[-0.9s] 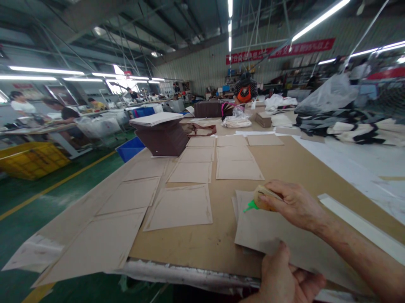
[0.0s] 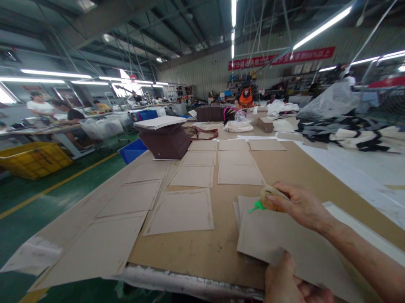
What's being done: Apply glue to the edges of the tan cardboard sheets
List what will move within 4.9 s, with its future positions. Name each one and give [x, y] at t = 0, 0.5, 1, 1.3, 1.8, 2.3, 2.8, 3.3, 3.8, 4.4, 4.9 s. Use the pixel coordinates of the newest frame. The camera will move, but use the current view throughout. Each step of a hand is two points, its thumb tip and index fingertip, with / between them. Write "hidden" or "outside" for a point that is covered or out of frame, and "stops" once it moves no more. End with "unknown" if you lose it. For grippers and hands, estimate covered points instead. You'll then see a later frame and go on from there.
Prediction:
glue bottle with green nozzle: [270, 199] [266, 192] [271, 197] [274, 193] [278, 194] [286, 195] [326, 204] [358, 212] [362, 218] [388, 245] outside
tan cardboard sheet: [291, 248] [290, 243] [290, 246] [289, 241] [286, 242] [285, 244] [283, 241] stops
left hand: [279, 254]/[298, 253] [280, 254]/[298, 254] [280, 251]/[296, 254] [281, 251]/[297, 255] [283, 250]/[295, 254] [284, 251]/[295, 253] [288, 250]/[296, 253] stops
right hand: [268, 196]/[271, 203] [264, 187]/[267, 192] [267, 194]/[273, 200] [271, 189]/[277, 193] [272, 190]/[279, 193] [282, 192]/[288, 195] [320, 199]/[325, 203] [352, 208]/[350, 211] [358, 216]/[352, 218] [378, 238]/[374, 244] [398, 259]/[392, 268]

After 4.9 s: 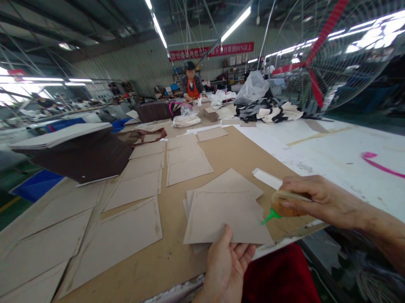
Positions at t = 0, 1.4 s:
glue bottle with green nozzle: [288, 205] [314, 230]
right hand: [279, 201]/[280, 207] [308, 228]/[305, 231]

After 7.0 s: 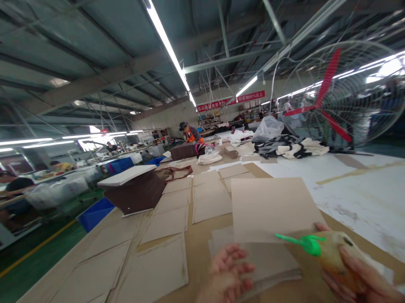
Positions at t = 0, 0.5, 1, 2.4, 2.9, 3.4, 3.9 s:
glue bottle with green nozzle: [340, 259] hidden hidden [239, 261] [237, 245] [234, 225] [236, 236]
tan cardboard sheet: [273, 210] [259, 269] [254, 260] [267, 280] [271, 277] [276, 278] [274, 283]
left hand: [244, 275]/[237, 243] [258, 292]/[280, 302] [266, 295]/[291, 299] [265, 289]/[285, 302] [266, 289]/outside outside [263, 301]/outside

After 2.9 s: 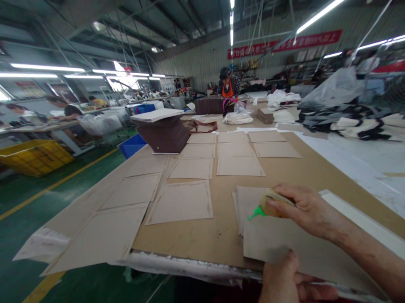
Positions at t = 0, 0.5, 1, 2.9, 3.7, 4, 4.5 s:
glue bottle with green nozzle: [274, 205] [269, 187] [271, 197] [367, 213] [358, 206] [393, 239] outside
tan cardboard sheet: [292, 237] [295, 239] [294, 242] [285, 236] stops
left hand: [286, 245]/[302, 261] [278, 252]/[297, 261] [278, 250]/[301, 261] [287, 246]/[310, 269] [287, 248]/[309, 272] [288, 247]/[306, 267] [292, 250]/[306, 268]
right hand: [269, 202]/[272, 209] [266, 183]/[268, 189] [266, 194]/[271, 201] [354, 204]/[355, 210] [353, 202]/[345, 203] [382, 230]/[380, 240] [398, 242]/[387, 247]

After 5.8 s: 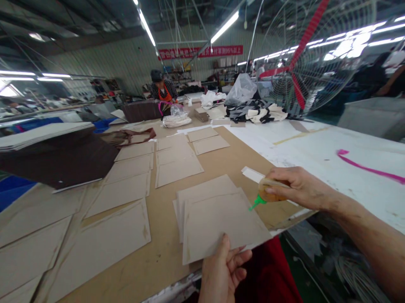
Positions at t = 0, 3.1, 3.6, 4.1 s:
glue bottle with green nozzle: [272, 191] hidden [282, 212] [278, 224]
tan cardboard sheet: [220, 224] [227, 157] stops
tan cardboard sheet: [205, 186] [218, 205] stops
left hand: [227, 234]/[238, 241] [201, 225]/[198, 187] [203, 226]/[201, 190] [187, 227]/[187, 205]

